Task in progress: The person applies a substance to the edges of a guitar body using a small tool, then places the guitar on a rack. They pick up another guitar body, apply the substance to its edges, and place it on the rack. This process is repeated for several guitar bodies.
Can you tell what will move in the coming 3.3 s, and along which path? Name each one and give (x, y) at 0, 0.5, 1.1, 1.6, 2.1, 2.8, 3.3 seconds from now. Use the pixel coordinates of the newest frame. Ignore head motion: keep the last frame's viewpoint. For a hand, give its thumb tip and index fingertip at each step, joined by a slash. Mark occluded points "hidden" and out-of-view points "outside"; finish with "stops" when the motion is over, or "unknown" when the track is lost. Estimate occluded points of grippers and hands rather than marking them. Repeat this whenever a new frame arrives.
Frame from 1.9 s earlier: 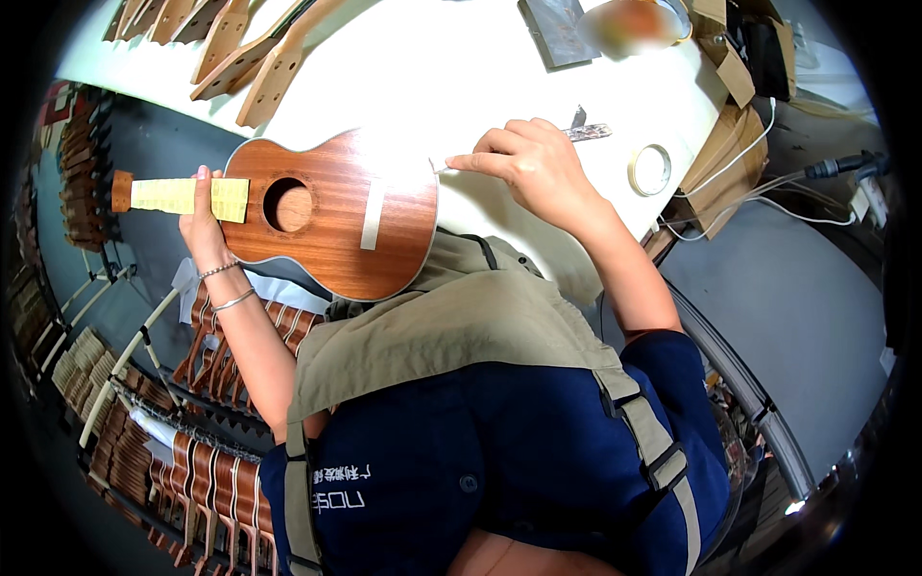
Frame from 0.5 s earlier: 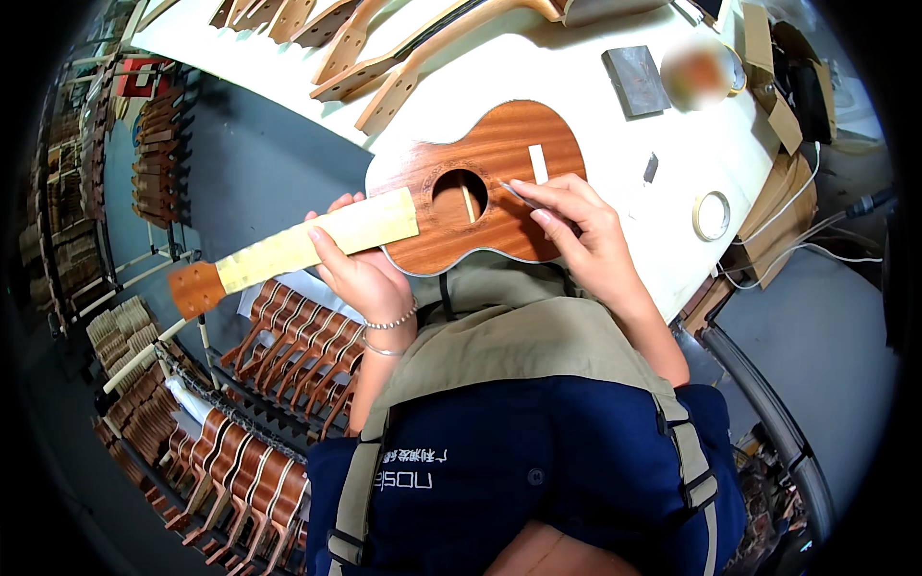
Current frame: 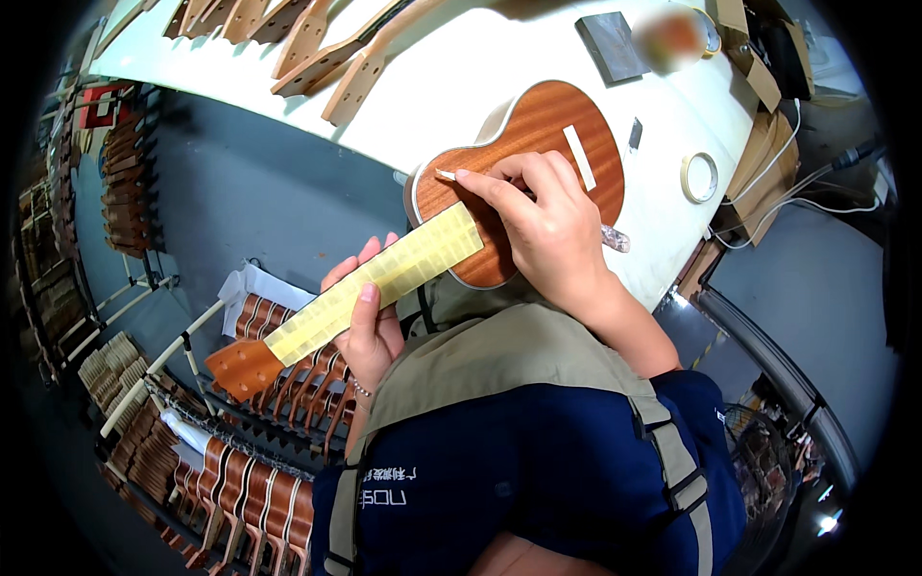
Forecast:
slim metal applicator knife: (530, 204) (523, 208) (514, 216) (503, 209) (512, 201) (508, 200) (505, 201)
right hand: (501, 208)/(476, 180) (478, 205)/(454, 175) (478, 215)/(447, 187) (472, 216)/(435, 189) (477, 213)/(442, 189) (476, 212)/(439, 194) (473, 214)/(436, 197)

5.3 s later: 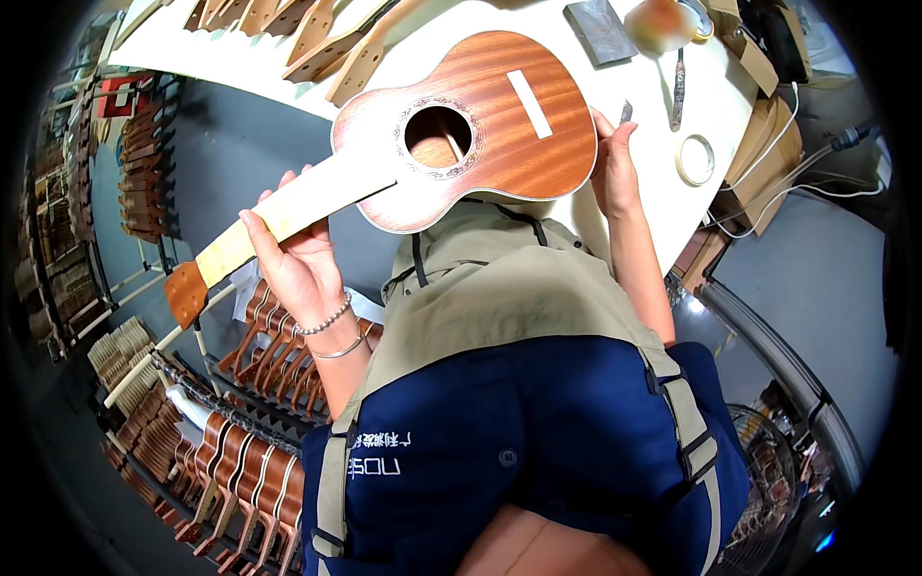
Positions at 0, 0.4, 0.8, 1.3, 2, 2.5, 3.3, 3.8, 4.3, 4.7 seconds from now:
wooden ukulele with taped fretboard: (435, 141) (433, 142) (427, 141) (444, 118) (453, 115) (463, 99) (461, 102) hidden hidden hidden
slim metal applicator knife: (678, 91) (678, 91) (678, 91) (723, 65) (710, 29) (615, 169) (565, 182) stops
left hand: (238, 219)/(268, 189) (246, 224)/(270, 193) (298, 221)/(308, 197) (325, 213)/(346, 189) (332, 213)/(339, 182) (345, 205)/(348, 177) (342, 210)/(345, 179) unknown
right hand: (637, 121)/(572, 104) (643, 121)/(577, 99) (635, 71)/(671, 62) (688, 37)/(687, 34) (678, 18)/(676, 14) (596, 167)/(583, 136) (546, 175)/(529, 145) (547, 172)/(531, 141) (541, 176)/(522, 150) (540, 178)/(522, 150)

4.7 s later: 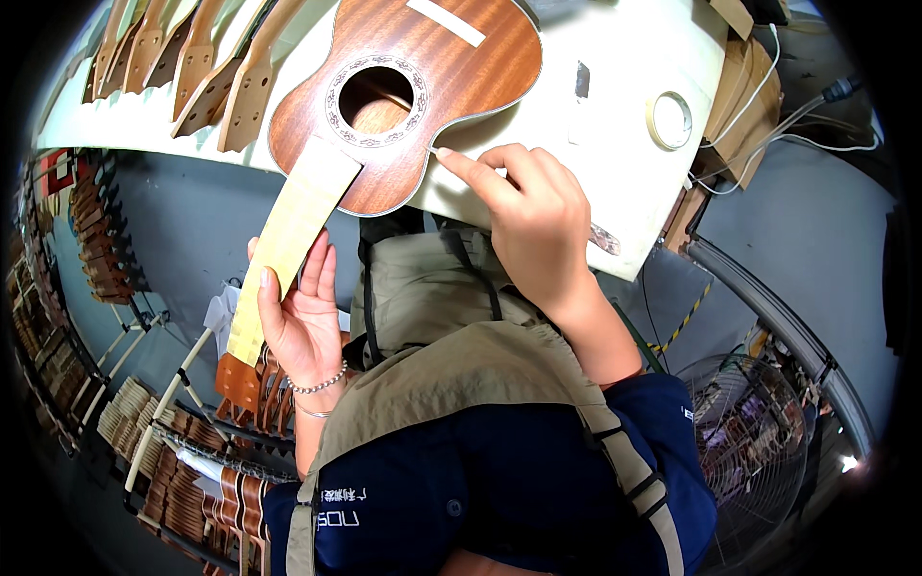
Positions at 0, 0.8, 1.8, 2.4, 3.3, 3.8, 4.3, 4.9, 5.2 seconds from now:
wooden ukulele with taped fretboard: hidden (374, 99) (371, 115) (321, 182) (297, 215) (339, 217) (353, 189) outside outside
slim metal applicator knife: (524, 193) (536, 182) (641, 16) (645, 49) (645, 49) (645, 49) (645, 49) (693, 12) outside
right hand: (489, 189)/(459, 160) (508, 178)/(480, 152) (579, 23)/outside (512, 112)/(502, 74) (490, 171)/(491, 81) (476, 157)/(462, 119) (498, 163)/(491, 110) outside outside

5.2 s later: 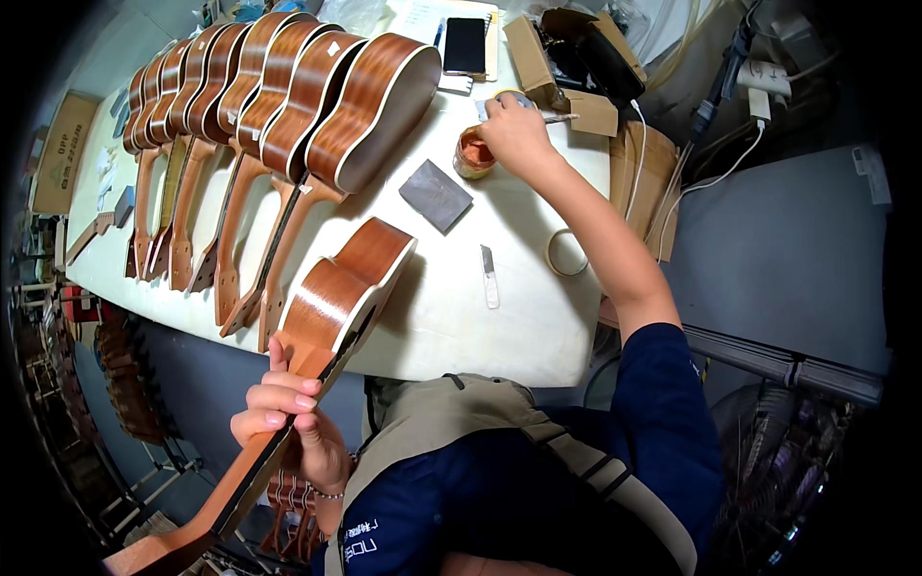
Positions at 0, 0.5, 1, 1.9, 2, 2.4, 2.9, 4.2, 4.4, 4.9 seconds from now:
wooden ukulele with taped fretboard: (329, 311) (330, 305) (325, 309) (317, 382) (315, 383) (318, 387) (319, 387) (315, 387) (319, 379) (312, 376)
slim metal applicator knife: (533, 122) (534, 121) (520, 136) (420, 377) (416, 378) (427, 379) (432, 392) (449, 393) (505, 273) (411, 354)
left hand: (308, 411)/(280, 415) (309, 410)/(280, 413) (311, 411)/(282, 416) (350, 472)/(322, 475) (351, 473)/(325, 479) (356, 471)/(329, 483) (363, 474)/(337, 481) (354, 466)/(325, 476) (344, 469)/(320, 471) (335, 459)/(313, 462)
right hand: (496, 138)/(497, 136) (493, 141)/(495, 135) (483, 145)/(485, 138) (428, 370)/(393, 359) (423, 373)/(386, 362) (441, 372)/(388, 362) (434, 386)/(394, 372) (460, 374)/(412, 366) (488, 272)/(467, 253) (403, 347)/(380, 336)

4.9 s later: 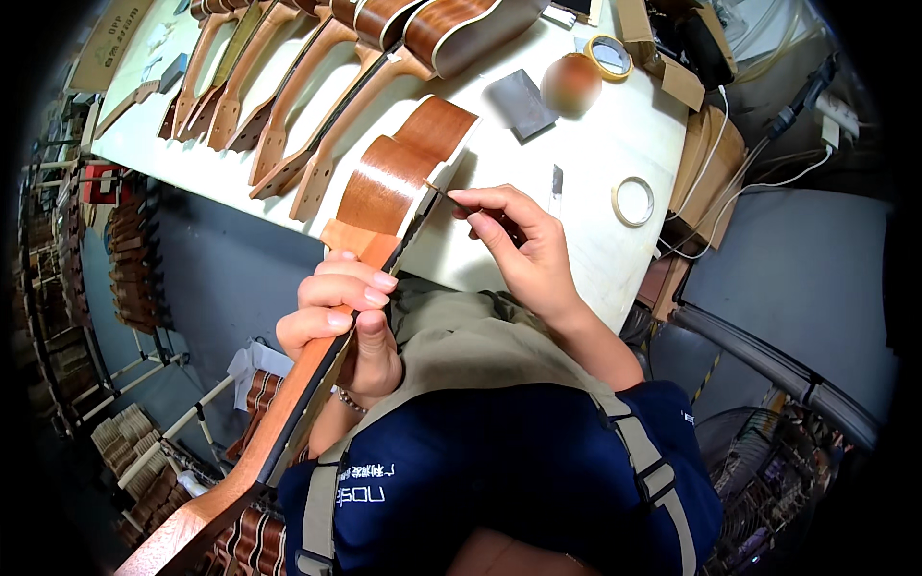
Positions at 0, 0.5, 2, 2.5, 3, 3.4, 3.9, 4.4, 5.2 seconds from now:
wooden ukulele with taped fretboard: (383, 199) (390, 198) (414, 179) (423, 193) (416, 197) (425, 199) (415, 197) (320, 218) (331, 241)
slim metal applicator knife: (493, 222) (551, 179) (593, 144) stops
thin white masking tape roll: (632, 202) (632, 202) (522, 148) (654, 127) (558, 57) (516, 94) (551, 93) (630, 189) (625, 202)
small piece of masking tape: hidden hidden hidden hidden (454, 152) (458, 153) (463, 172) (272, 243) (257, 286)
left hand: (376, 318)/(343, 317) (370, 312)/(331, 312) (486, 204)/(478, 192) (423, 220)/(411, 202) (344, 221)/(349, 144) (352, 247)/(334, 166) (321, 249)/(261, 177) (227, 274)/(200, 276) (232, 300)/(217, 291)
right hand: (477, 221)/(457, 199) (537, 174)/(530, 152) (512, 212)/(525, 182) (690, 131)/(669, 108) (466, 164)/(477, 149) (466, 143)/(475, 154) (468, 142)/(490, 125) (609, 195)/(626, 164) (497, 219)/(474, 197)

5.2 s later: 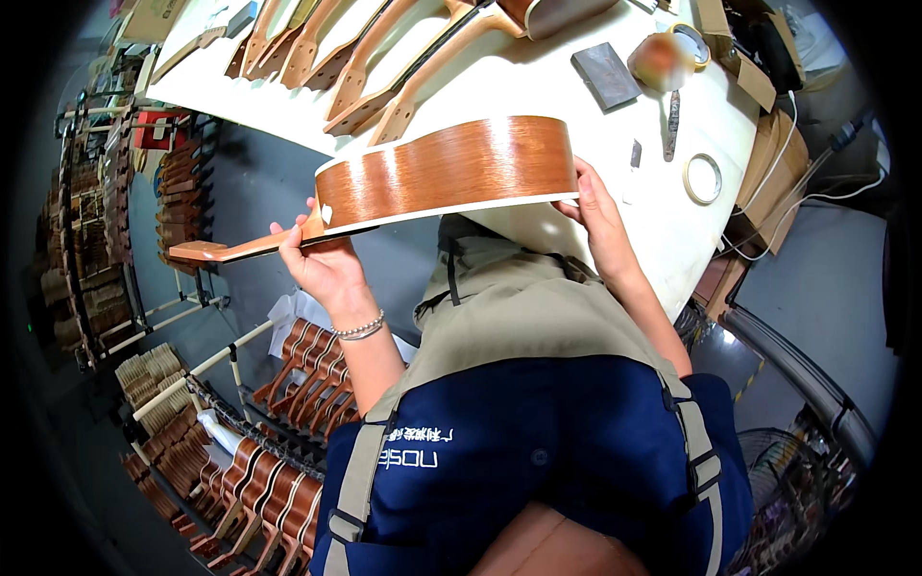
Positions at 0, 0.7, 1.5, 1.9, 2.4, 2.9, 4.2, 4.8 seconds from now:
wooden ukulele with taped fretboard: (411, 176) (416, 192) (405, 208) (423, 173) (418, 204) (424, 208) (434, 202) (493, 163)
left hand: (294, 228)/(276, 222) (295, 229)/(313, 213) (372, 223)/(389, 205) (308, 228)/(326, 204) (285, 240)/(283, 223) (270, 247)/(265, 221) (294, 228)/(292, 212) (394, 150)/(399, 98)
right hand: (585, 173)/(560, 153) (548, 205)/(545, 156) (500, 252)/(475, 205) (536, 225)/(550, 133) (537, 212)/(561, 140) (543, 208)/(553, 160) (571, 210)/(595, 153) (570, 193)/(563, 172)

